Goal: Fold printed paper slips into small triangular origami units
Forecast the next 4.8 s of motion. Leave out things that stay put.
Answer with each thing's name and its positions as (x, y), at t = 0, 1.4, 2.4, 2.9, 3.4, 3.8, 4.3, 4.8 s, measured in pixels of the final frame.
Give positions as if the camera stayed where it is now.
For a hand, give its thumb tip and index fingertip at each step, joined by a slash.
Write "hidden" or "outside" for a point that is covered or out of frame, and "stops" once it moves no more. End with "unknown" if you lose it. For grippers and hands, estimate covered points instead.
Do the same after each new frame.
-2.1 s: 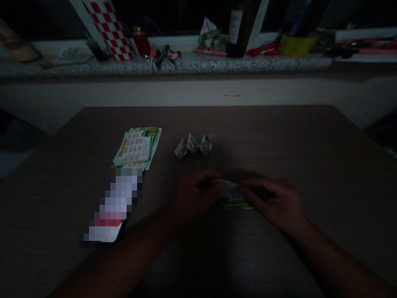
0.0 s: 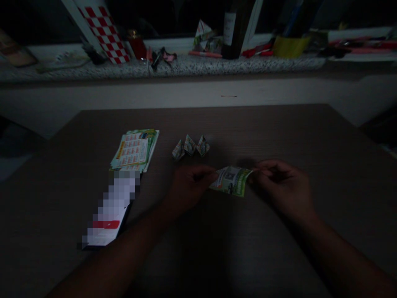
green and white printed paper slip: (231, 180) (225, 169) (229, 184) (231, 190) (231, 189) (231, 189) (232, 189) (232, 192)
left hand: (219, 176)/(220, 176) (211, 177)/(212, 174) (222, 188)/(217, 174) (226, 185)/(224, 183) (226, 186)/(222, 183) (226, 186)/(222, 183) stops
right hand: (253, 172)/(255, 170) (254, 179)/(248, 163) (235, 192)/(239, 194) (236, 186)/(239, 175) (236, 186)/(237, 176) (235, 187)/(237, 177) (237, 186)/(238, 177) (237, 184)/(240, 184)

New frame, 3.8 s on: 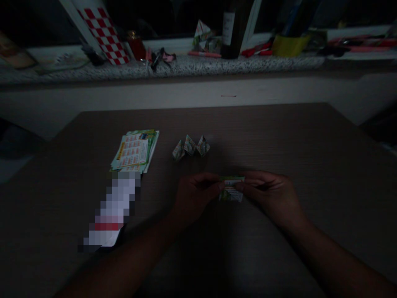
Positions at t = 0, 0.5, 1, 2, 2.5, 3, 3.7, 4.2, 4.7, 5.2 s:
green and white printed paper slip: (231, 189) (233, 189) (233, 192) (231, 191) (227, 182) (226, 180) (228, 182) (231, 187) (234, 188) (237, 193)
left hand: (226, 186)/(223, 183) (226, 185)/(224, 185) (227, 186)/(224, 186) (225, 183)/(222, 180) (219, 177)/(216, 175) (218, 176)/(215, 173) (220, 177)/(219, 175) (222, 180)/(222, 181) (223, 182)/(222, 185) (227, 186)/(227, 188)
right hand: (236, 187)/(238, 177) (237, 186)/(238, 177) (238, 184)/(240, 184) (237, 185)/(236, 183) (233, 191)/(232, 192) (235, 188)/(233, 188) (235, 191)/(232, 188) (235, 189)/(235, 190) (239, 183)/(238, 183) (242, 181)/(241, 181)

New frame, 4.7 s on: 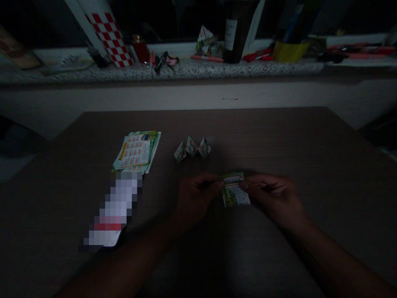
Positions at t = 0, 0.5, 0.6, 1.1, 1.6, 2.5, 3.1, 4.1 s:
green and white printed paper slip: (235, 190) (238, 195) (236, 192) (230, 175) (230, 181) (228, 189) (236, 176) (238, 187)
left hand: (225, 183)/(224, 186) (228, 187)/(228, 189) (228, 186)/(227, 188) (219, 180)/(218, 181) (222, 189)/(223, 178) (226, 190)/(221, 193) (213, 177)/(210, 177) (234, 192)/(236, 192)
right hand: (240, 185)/(239, 184) (243, 183)/(242, 183) (242, 183)/(240, 181) (244, 180)/(245, 178) (247, 190)/(240, 188) (238, 197)/(232, 197) (254, 188)/(248, 186) (243, 187)/(247, 192)

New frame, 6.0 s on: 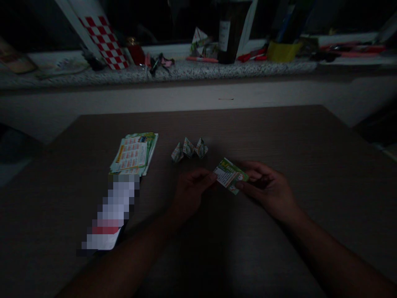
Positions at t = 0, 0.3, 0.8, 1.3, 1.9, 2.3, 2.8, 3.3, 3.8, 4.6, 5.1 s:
green and white printed paper slip: (230, 175) (231, 178) (231, 176) (228, 176) (230, 179) (228, 184) stops
left hand: (217, 176)/(218, 182) (225, 187)/(222, 195) (226, 190)/(224, 199) (219, 181)/(218, 192) (226, 195)/(225, 180) (218, 200)/(226, 198) (217, 204)/(225, 203) (217, 195)/(221, 194) (221, 187)/(218, 187) stops
right hand: (237, 185)/(238, 166) (241, 179)/(244, 163) (236, 185)/(241, 169) (236, 180)/(238, 161) (236, 177)/(239, 168) (236, 181)/(232, 179) (232, 192)/(228, 185) (234, 197)/(227, 186) (236, 197)/(227, 186) (234, 196)/(226, 184) (234, 197)/(229, 175)

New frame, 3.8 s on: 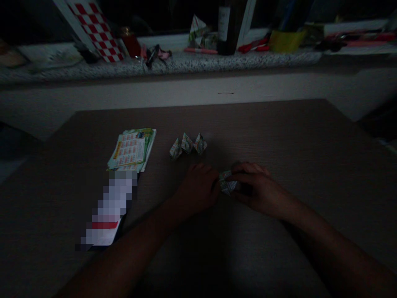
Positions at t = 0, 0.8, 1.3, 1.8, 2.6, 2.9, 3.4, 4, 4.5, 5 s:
right hand: (235, 193)/(225, 181) (232, 192)/(225, 180) (233, 193)/(228, 171) (236, 187)/(223, 169) (237, 185)/(224, 174) (233, 188)/(226, 180) (230, 191)/(225, 180) (231, 191)/(225, 179) (232, 191)/(222, 180) (229, 190)/(222, 183)

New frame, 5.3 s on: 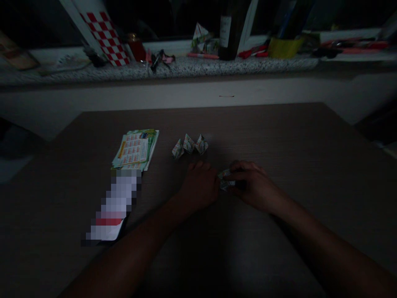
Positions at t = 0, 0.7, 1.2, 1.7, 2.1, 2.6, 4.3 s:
left hand: (219, 180)/(214, 181) (219, 180)/(215, 181) (219, 180)/(214, 181) (229, 188)/(215, 181) (218, 184)/(210, 182) (203, 179)/(202, 179) (224, 193)/(224, 194)
right hand: (230, 188)/(223, 181) (229, 189)/(223, 182) (229, 184)/(223, 181) (229, 184)/(222, 180) (229, 185)/(223, 180) (229, 186)/(223, 179) (233, 195)/(230, 200)

